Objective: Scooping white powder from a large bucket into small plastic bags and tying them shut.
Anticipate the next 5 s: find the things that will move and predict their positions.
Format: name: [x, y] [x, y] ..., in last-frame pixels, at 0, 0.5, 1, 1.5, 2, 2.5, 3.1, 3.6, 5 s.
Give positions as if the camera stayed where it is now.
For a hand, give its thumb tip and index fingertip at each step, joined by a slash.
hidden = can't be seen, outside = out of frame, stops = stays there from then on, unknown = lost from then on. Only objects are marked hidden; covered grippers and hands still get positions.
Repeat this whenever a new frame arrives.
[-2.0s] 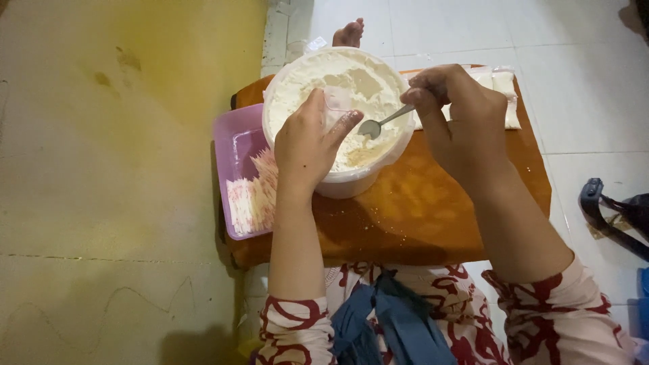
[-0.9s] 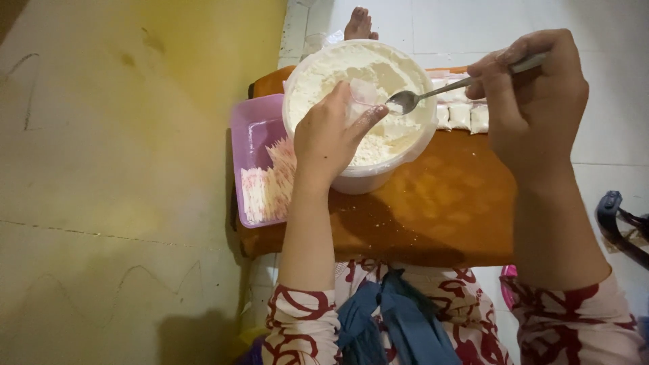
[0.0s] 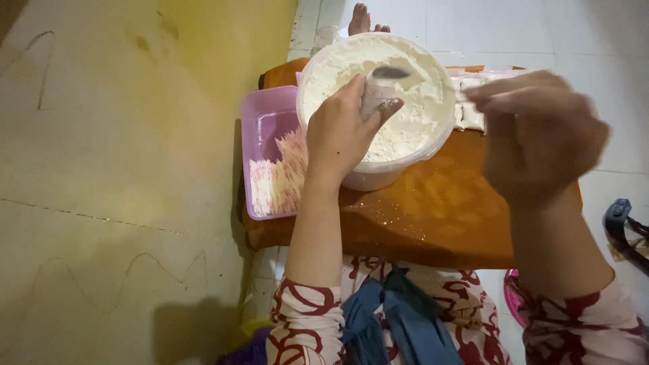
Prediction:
metal spoon: [446, 87] [454, 107] [449, 108] [479, 86] [491, 63] [438, 88] [450, 96] [438, 106] [433, 85]
left hand: [403, 101]/[369, 108] [400, 98]/[369, 108] [405, 102]/[370, 107] [406, 104]/[370, 108] [403, 113]/[372, 111] [381, 115]/[371, 90] [379, 98]/[361, 81] [399, 98]/[363, 74] [402, 110]/[371, 104]
right hand: [486, 93]/[504, 102] [503, 69]/[507, 75] [491, 66]/[489, 67] [540, 33]/[540, 36] [560, 29]/[580, 20] [464, 78]/[497, 80] [489, 70]/[501, 67] [468, 70]/[475, 67] [461, 63]/[491, 60]

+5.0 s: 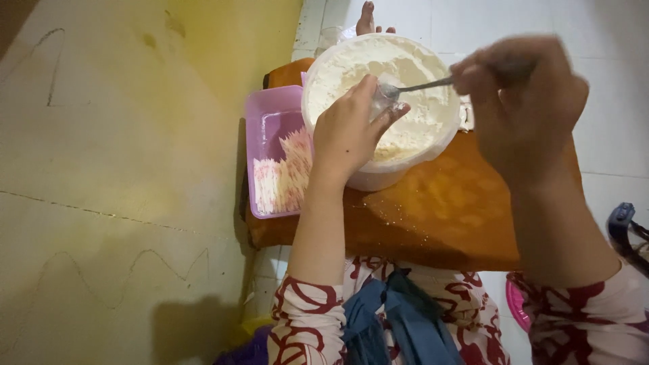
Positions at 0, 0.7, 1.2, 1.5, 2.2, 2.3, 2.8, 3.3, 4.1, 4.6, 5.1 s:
metal spoon: [438, 83] [473, 65] [421, 58] [429, 61] [426, 68] [427, 69] [426, 75] [423, 78] [412, 90] [398, 89] [393, 93]
small clear plastic bag: [383, 97] [383, 86] [382, 84] [382, 87] [373, 89] [372, 84] [364, 61] [356, 50] [351, 48] [362, 53] [361, 55]
left hand: [407, 109]/[376, 103] [398, 94]/[373, 106] [395, 91]/[377, 102] [400, 96]/[373, 104] [392, 91]/[371, 99] [384, 93]/[361, 81] [383, 65]/[359, 76] [375, 57]/[360, 38] [372, 55]/[347, 33] [385, 62]/[367, 64] [385, 64]/[371, 64]
right hand: [466, 62]/[497, 59] [523, 63]/[552, 64] [439, 39]/[447, 34] [452, 35]/[455, 34] [460, 26]/[449, 35] [458, 27]/[448, 34] [467, 27]/[448, 40] [472, 28]/[456, 38] [453, 40]/[444, 51] [406, 65]/[407, 69] [415, 56]/[410, 63]

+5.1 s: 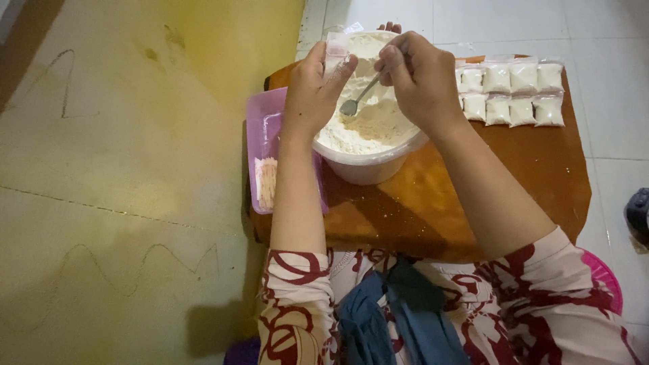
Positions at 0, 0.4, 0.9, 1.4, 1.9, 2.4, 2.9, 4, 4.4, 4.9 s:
metal spoon: [370, 86] [374, 82] [396, 68] [442, 2] [387, 35] [424, 15] [374, 76] [364, 83] [369, 83] [383, 73]
small clear plastic bag: [336, 53] [334, 51] [338, 55] [353, 59] [347, 68] [340, 53] stops
left hand: [357, 58]/[348, 61] [355, 55]/[344, 58] [356, 59]/[345, 67] [373, 75]/[343, 81] [359, 83]/[348, 73] [355, 61]/[338, 79] [353, 55]/[345, 55] [357, 58]/[348, 63] [357, 58]/[345, 70] [356, 59]/[345, 58]
right hand: [387, 49]/[384, 56] [398, 42]/[392, 51] [437, 22]/[427, 31] outside [400, 10]/[412, 7] outside [394, 40]/[391, 46] [372, 76]/[370, 67] [381, 61]/[388, 60] [404, 42]/[406, 45]

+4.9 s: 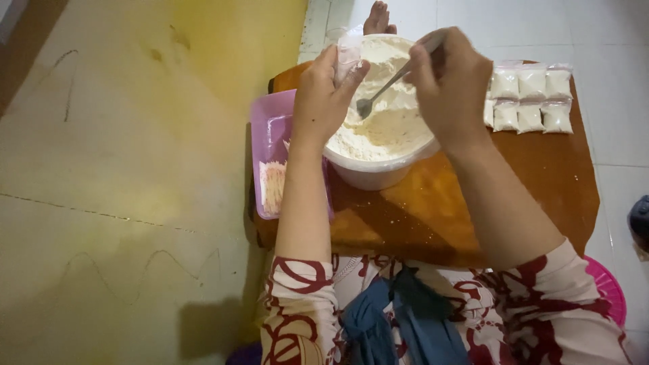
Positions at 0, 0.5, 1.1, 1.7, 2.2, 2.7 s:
metal spoon: [393, 78] [461, 14] [403, 46] [398, 68] [393, 82] [386, 89]
small clear plastic bag: [349, 54] [363, 69] [359, 69] stops
left hand: [367, 63]/[355, 62] [376, 83]/[353, 88] [378, 78]/[357, 78] [364, 63]/[351, 86] [373, 71]/[353, 83] [376, 70]/[351, 82]
right hand: [415, 48]/[418, 51] outside [412, 34]/[423, 36] [417, 42]/[420, 45] [406, 57]/[413, 59] [400, 61]/[406, 62]

